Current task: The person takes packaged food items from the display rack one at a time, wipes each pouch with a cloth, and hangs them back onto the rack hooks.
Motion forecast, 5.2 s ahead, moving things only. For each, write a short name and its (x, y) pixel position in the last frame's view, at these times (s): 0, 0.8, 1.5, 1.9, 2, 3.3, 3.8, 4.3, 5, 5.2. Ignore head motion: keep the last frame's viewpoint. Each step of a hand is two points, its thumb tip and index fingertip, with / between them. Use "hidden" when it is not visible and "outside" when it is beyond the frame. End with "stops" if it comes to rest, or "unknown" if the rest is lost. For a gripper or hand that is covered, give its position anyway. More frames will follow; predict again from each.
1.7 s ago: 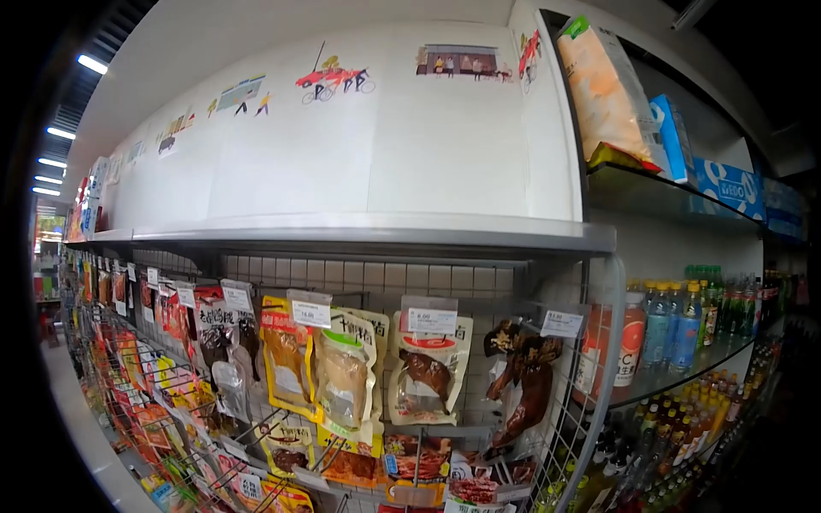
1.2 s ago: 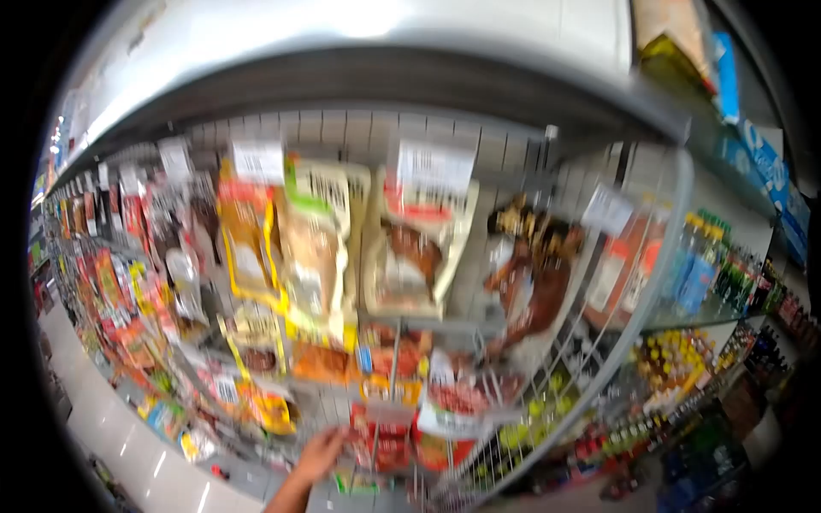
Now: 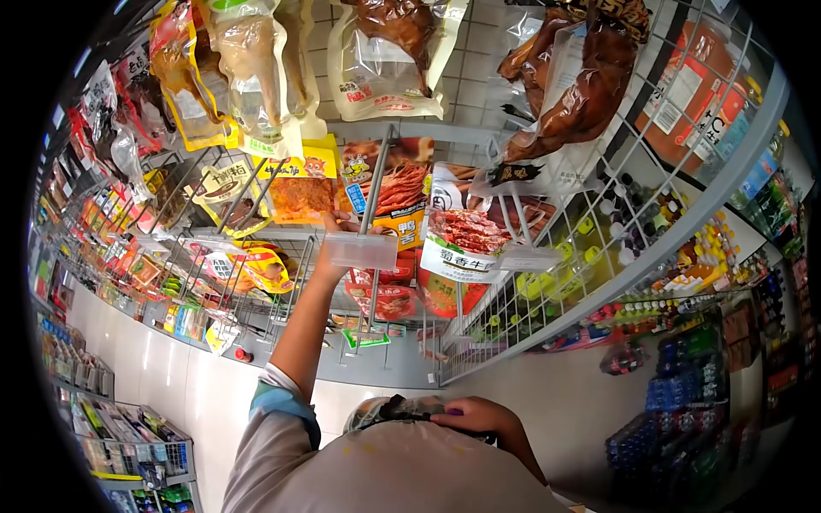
orange and brown duck tongue snack pouch: (384, 196) (341, 252) (343, 351) (324, 351) (322, 350) (328, 391) (374, 395) (386, 402) (423, 388) (429, 386)
gray and purple cleaning cloth: (454, 413) (432, 412) (403, 409) (374, 414) (371, 415) (390, 439) (437, 431) (441, 444) (447, 450) (449, 443)
left hand: (378, 235)/(356, 224) (304, 291)/(301, 291) (339, 393)/(346, 381) (325, 393)/(331, 383) (322, 391)/(327, 382) (338, 433)/(342, 418) (389, 449)/(382, 437) (388, 437)/(387, 437) (417, 444)/(408, 403) (421, 445)/(412, 407)
right hand: (435, 419)/(452, 426) (441, 403)/(442, 407) (366, 375)/(362, 345) (341, 393)/(336, 357) (338, 393)/(334, 358) (352, 421)/(340, 391) (401, 440)/(375, 414) (404, 436)/(386, 413) (413, 434)/(408, 403) (430, 412)/(423, 397)

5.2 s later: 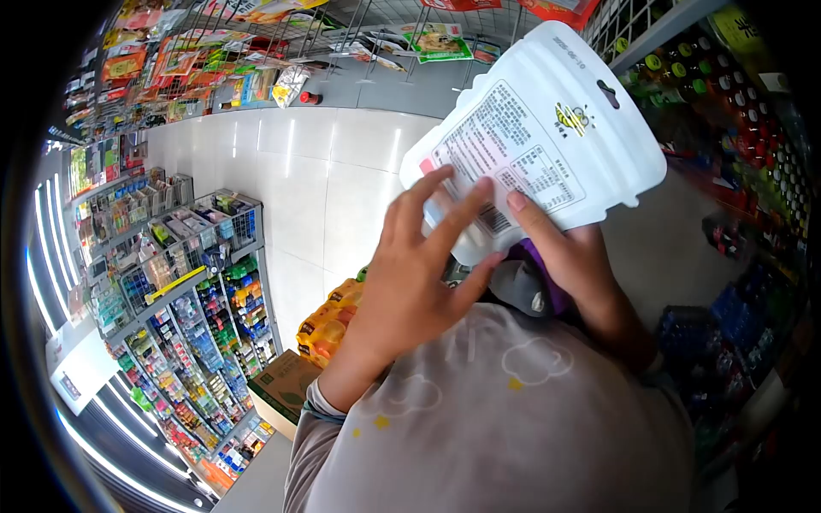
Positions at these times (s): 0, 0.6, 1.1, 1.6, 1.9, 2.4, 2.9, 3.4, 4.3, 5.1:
orange and brown duck tongue snack pouch: (529, 144) (530, 172) (542, 173) (555, 168) (507, 158) (432, 169) (456, 130) (386, 106) (321, 115) (313, 148)
gray and purple cleaning cloth: (529, 280) (572, 277) (584, 274) (589, 273) (575, 272) (578, 272) (492, 184) (350, 160) (291, 161) (291, 214)
left hand: (479, 260)/(481, 181) (449, 240)/(444, 200) (504, 237)/(507, 219) (510, 222)/(508, 205) (463, 225)/(456, 199) (413, 245)/(393, 217) (430, 210)/(441, 199) (380, 194)/(382, 153) (302, 190)/(322, 155) (274, 173)/(309, 162)
right hand: (516, 201)/(512, 164) (568, 189)/(550, 162) (580, 189)/(557, 163) (587, 187)/(568, 158) (575, 203)/(550, 194) (581, 303)/(566, 258) (492, 202)/(490, 140) (360, 195)/(327, 144) (291, 162)/(285, 139) (295, 225)/(285, 203)

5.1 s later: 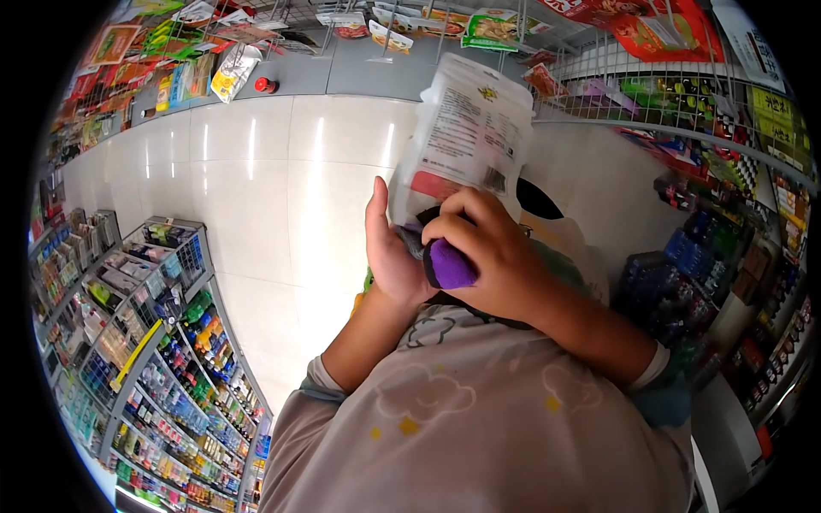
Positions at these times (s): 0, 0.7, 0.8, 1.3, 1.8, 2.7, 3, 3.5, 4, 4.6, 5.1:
orange and brown duck tongue snack pouch: (467, 144) (471, 136) (478, 136) (521, 146) (489, 206) (555, 125) (552, 158) (507, 101) (417, 118) (443, 181) (355, 133)
gray and purple cleaning cloth: (440, 254) (496, 213) (466, 242) (434, 233) (567, 141) (519, 189) (621, 108) (484, 219) (398, 263) (528, 88) (509, 203)
left hand: (370, 181)/(445, 164) (354, 174)/(436, 146) (354, 176)/(441, 148) (457, 293)/(476, 212) (467, 254)/(457, 178) (454, 165)/(514, 152) (524, 192)/(528, 165) (428, 148)/(473, 126) (363, 182)/(393, 148) (366, 225)/(402, 180) (343, 217)/(325, 163)
right hand: (439, 268)/(435, 238) (485, 232)/(494, 191) (465, 259)/(464, 213) (450, 250)/(431, 204) (553, 127)/(566, 101) (523, 210)/(535, 160) (609, 98)/(620, 81) (491, 223)/(498, 184) (425, 261)/(402, 226) (489, 69)/(494, 52) (492, 204)/(479, 185)

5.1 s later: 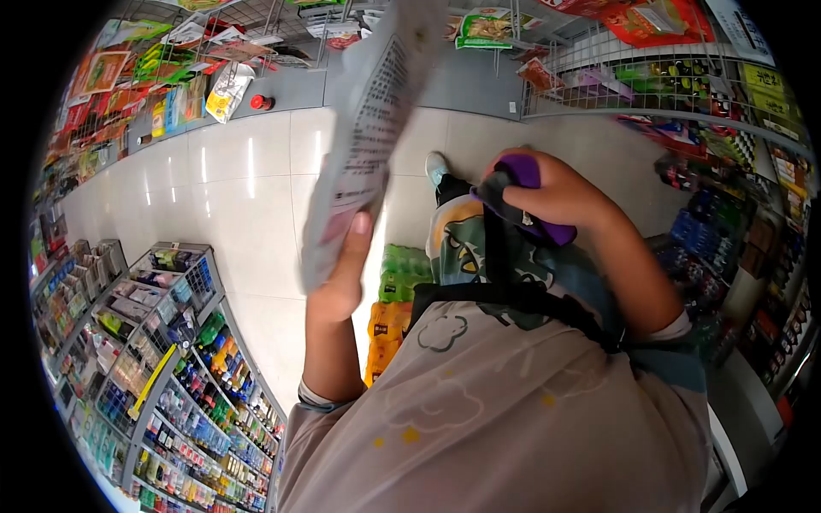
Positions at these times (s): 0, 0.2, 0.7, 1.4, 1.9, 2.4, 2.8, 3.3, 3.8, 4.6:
orange and brown duck tongue snack pouch: (368, 135) (452, 137) (440, 147) (404, 174) (403, 182) (408, 162) (411, 164) (524, 168) (485, 154) (475, 201)
gray and purple cleaning cloth: (523, 195) (517, 222) (517, 228) (500, 214) (414, 142) (384, 275) (446, 222) (557, 69) (452, 245) (628, 294)
left hand: (363, 221)/(339, 167) (431, 219)/(459, 173) (431, 310)/(431, 200) (365, 159)/(427, 137) (357, 160)/(437, 135) (386, 160)/(447, 140) (374, 165)/(433, 138) (460, 99)/(546, 97) (374, 149)/(460, 122) (422, 264)/(441, 204)
right hand: (507, 197)/(492, 180) (490, 176)/(475, 171) (481, 180)/(466, 161) (472, 230)/(461, 193) (404, 147)/(415, 93) (395, 283)/(364, 275) (460, 236)/(427, 229) (548, 95)/(527, 31) (456, 272)/(433, 268) (625, 280)/(612, 276)

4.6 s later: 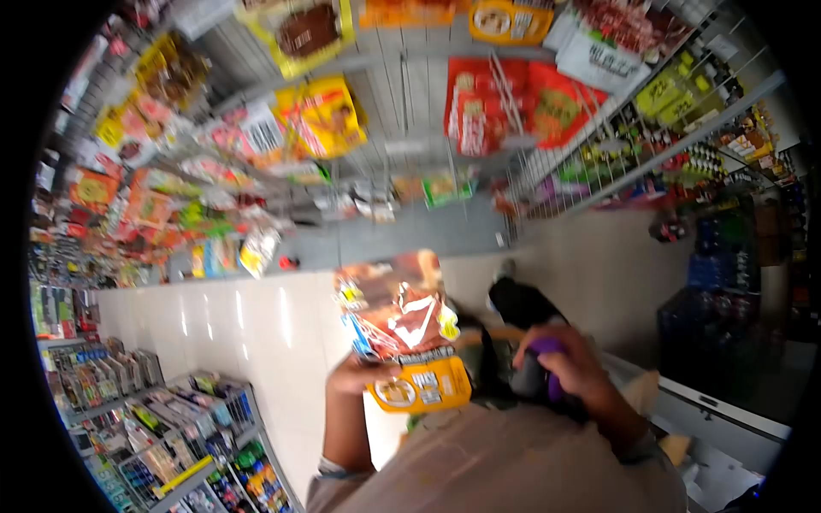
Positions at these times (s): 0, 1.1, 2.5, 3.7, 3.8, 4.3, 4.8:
orange and brown duck tongue snack pouch: (400, 331) (560, 177) (515, 84) (533, 13) stops
gray and purple cleaning cloth: (539, 367) (660, 208) (658, 150) (659, 221) (653, 232) (469, 328) (390, 380)
left hand: (392, 376)/(401, 337) (606, 211)/(595, 191) (598, 106)/(574, 99) (674, 244)/(644, 169) (686, 252)/(663, 168) unknown
right hand: (531, 357)/(519, 358) (647, 210)/(638, 197) (646, 121)/(621, 113) (654, 229)/(642, 180) (631, 232)/(613, 188) (470, 320)/(458, 293) (394, 377)/(381, 354)

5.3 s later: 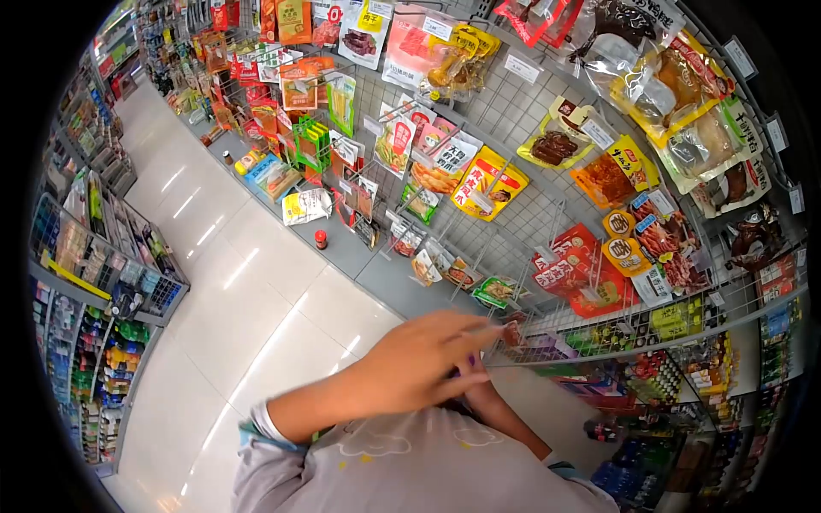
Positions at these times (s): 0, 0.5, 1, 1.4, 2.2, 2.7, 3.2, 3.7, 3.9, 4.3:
gray and purple cleaning cloth: (467, 372) (379, 363) (255, 322) (213, 238) (247, 175) (267, 186) (283, 144) (293, 156) (296, 158) (309, 153)
left hand: (471, 378)/(495, 329) (364, 357)/(356, 343) (214, 350)/(207, 348) (163, 268)/(156, 269) (194, 181)/(198, 179) (216, 185)/(221, 184) (241, 145)/(248, 139) (263, 125)/(268, 123) (275, 122)/(279, 120) (290, 120)/(296, 121)
right hand: (452, 349)/(447, 333) (412, 363)/(398, 350) (301, 306)/(305, 303) (269, 216)/(271, 204) (305, 160)/(303, 151) (325, 176)/(324, 167) (326, 165)/(328, 152) (341, 207)/(348, 195) (342, 216)/(354, 206) (342, 212)/(347, 207)

